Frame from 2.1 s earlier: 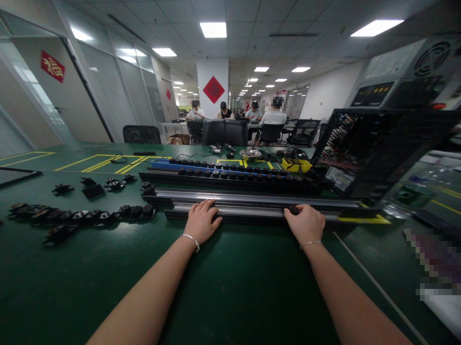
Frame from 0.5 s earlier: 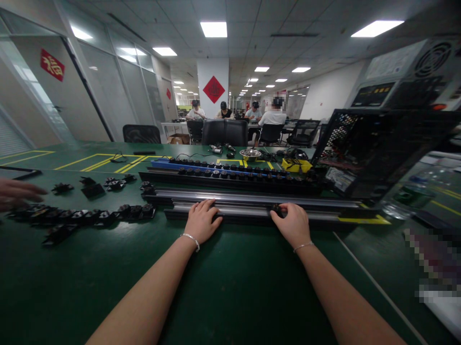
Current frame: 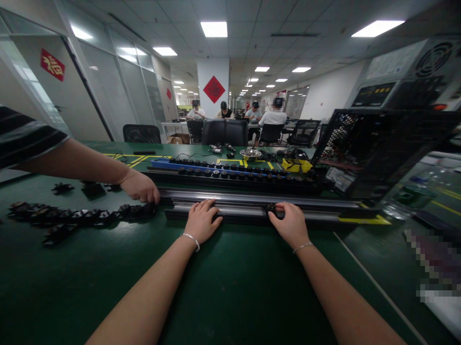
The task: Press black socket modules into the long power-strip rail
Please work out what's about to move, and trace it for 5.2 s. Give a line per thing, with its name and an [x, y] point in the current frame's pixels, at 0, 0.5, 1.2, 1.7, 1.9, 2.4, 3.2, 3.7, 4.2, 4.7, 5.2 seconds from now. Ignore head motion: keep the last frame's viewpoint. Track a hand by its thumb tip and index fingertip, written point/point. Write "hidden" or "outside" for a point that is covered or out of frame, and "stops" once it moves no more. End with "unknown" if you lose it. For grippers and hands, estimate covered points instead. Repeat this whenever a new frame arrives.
black socket module: [272, 208] [266, 209] [256, 210] [252, 211] [249, 212] [242, 210] [238, 210] [234, 209] [229, 208] [222, 208] [215, 206]
right hand: [271, 212]/[275, 208] [274, 212]/[272, 209] [272, 219]/[262, 213] [267, 222]/[257, 214] [265, 222]/[256, 213] [260, 226]/[248, 214] [254, 226]/[247, 210] [251, 225]/[250, 215] [252, 224]/[251, 220] stops

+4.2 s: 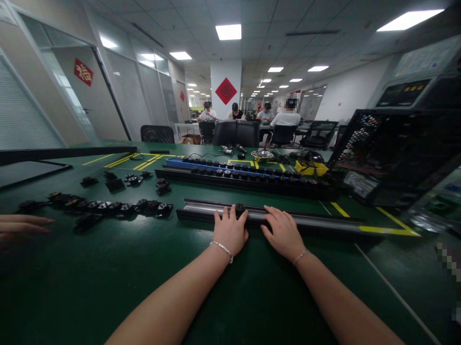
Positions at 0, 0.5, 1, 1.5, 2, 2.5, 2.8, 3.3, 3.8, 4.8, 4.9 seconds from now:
black socket module: [240, 208] [233, 207] [227, 206] [223, 205] [215, 203] [204, 201] [197, 200] [188, 198] [176, 199] [156, 206] [158, 204]
left hand: [246, 230]/[248, 210] [249, 223]/[241, 208] [242, 217]/[234, 207] [240, 217]/[231, 204] [228, 210]/[223, 202] [216, 205]/[213, 200] [207, 202]/[205, 199] [195, 198]/[195, 196] [183, 196]/[182, 197] [166, 204]/[164, 211] [165, 204]/[161, 211]
right hand: [264, 226]/[262, 221] [265, 224]/[261, 221] [265, 224]/[263, 221] [265, 223]/[263, 220] [266, 222]/[265, 220] [267, 221]/[267, 220] [269, 221]/[271, 221] [271, 221]/[275, 221] [274, 220]/[274, 218] [270, 215]/[268, 214] [271, 215]/[268, 213]

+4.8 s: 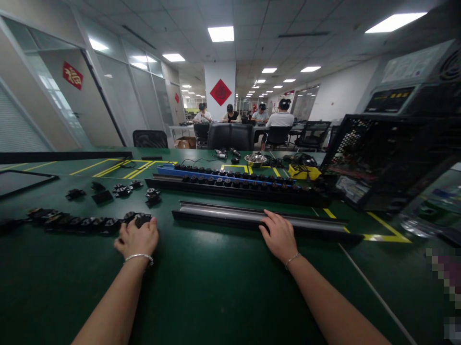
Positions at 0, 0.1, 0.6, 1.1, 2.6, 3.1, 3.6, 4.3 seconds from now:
long black power-strip rail with sockets: [236, 191] [236, 191] [238, 192] [232, 190] [259, 252] [257, 235] [260, 234] [263, 237]
bunch of black socket modules: hidden hidden hidden hidden [191, 242] [201, 223] [196, 222] [201, 223]
black socket module with white markings: hidden hidden hidden hidden [224, 241] [228, 224] [222, 222] [223, 223]
black socket module: hidden hidden hidden hidden [240, 241] [242, 224] [236, 223] [236, 221]
left hand: [154, 218]/[153, 224] [153, 218]/[151, 224] [182, 187]/[182, 180] [178, 186]/[177, 185] [161, 260]/[166, 253] [174, 236]/[180, 229] [177, 236]/[187, 229] [204, 233]/[202, 225]
right hand: [262, 226]/[260, 224] [262, 226]/[261, 223] [320, 204]/[324, 197] [323, 205]/[326, 205] unknown

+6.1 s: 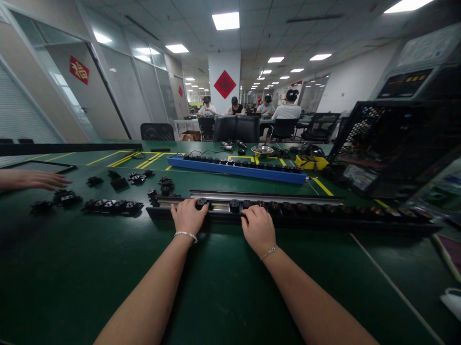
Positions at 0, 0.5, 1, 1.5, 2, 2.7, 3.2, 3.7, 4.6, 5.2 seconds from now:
bunch of black socket modules: [200, 204] [187, 203] [173, 201] [171, 199] [165, 199] [155, 199] [147, 198] [143, 200] [134, 204] [134, 204]
left hand: [205, 205]/[200, 201] [193, 204]/[188, 200] [180, 203]/[174, 201] [178, 202]/[168, 198] [173, 201]/[168, 202] [164, 201]/[159, 202] [155, 200]/[148, 198] unknown

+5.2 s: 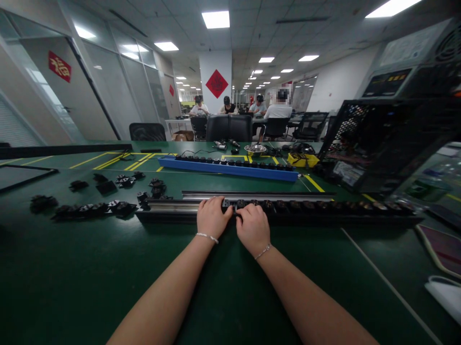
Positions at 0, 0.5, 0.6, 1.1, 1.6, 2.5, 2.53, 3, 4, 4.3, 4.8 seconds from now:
black socket module with white markings: [228, 204] [222, 205] [221, 205] [218, 204] [210, 204] [206, 203] [206, 203] [195, 204] [176, 204] [171, 203] [164, 203]
left hand: [230, 206]/[225, 199] [226, 206]/[221, 200] [225, 206]/[220, 200] [221, 206]/[217, 200] [214, 206]/[209, 200] [210, 206]/[206, 201] [210, 205]/[206, 201] [198, 205]/[194, 201] [182, 205]/[177, 201] [177, 204]/[171, 201] [170, 204]/[164, 201]

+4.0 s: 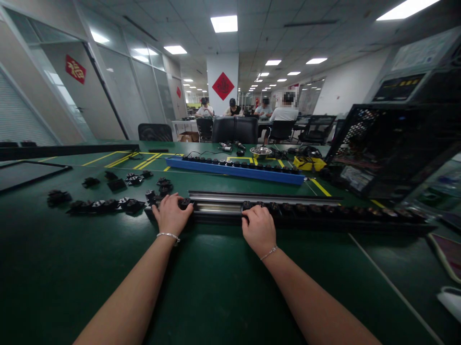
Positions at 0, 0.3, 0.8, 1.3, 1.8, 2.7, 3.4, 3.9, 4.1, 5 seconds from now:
black socket module with white markings: [184, 203] [179, 202] [173, 201] [163, 202] [154, 202] [143, 200] [138, 205] [139, 206] [135, 204] [137, 211]
left hand: [189, 204]/[184, 200] [184, 203]/[179, 200] [178, 203]/[172, 200] [169, 201]/[163, 199] [162, 201]/[156, 199] [150, 200]/[142, 199] [146, 203]/[140, 205] [146, 210]/[140, 204] [142, 203]/[135, 196] [217, 219]/[219, 205]
right hand: [245, 218]/[243, 216] [245, 218]/[243, 216] [245, 218]/[243, 216] [246, 218]/[243, 216] [245, 218]/[243, 216] [245, 218]/[243, 216] [246, 218]/[243, 217] [246, 218]/[243, 216] [247, 219]/[244, 212] [246, 220]/[243, 203]

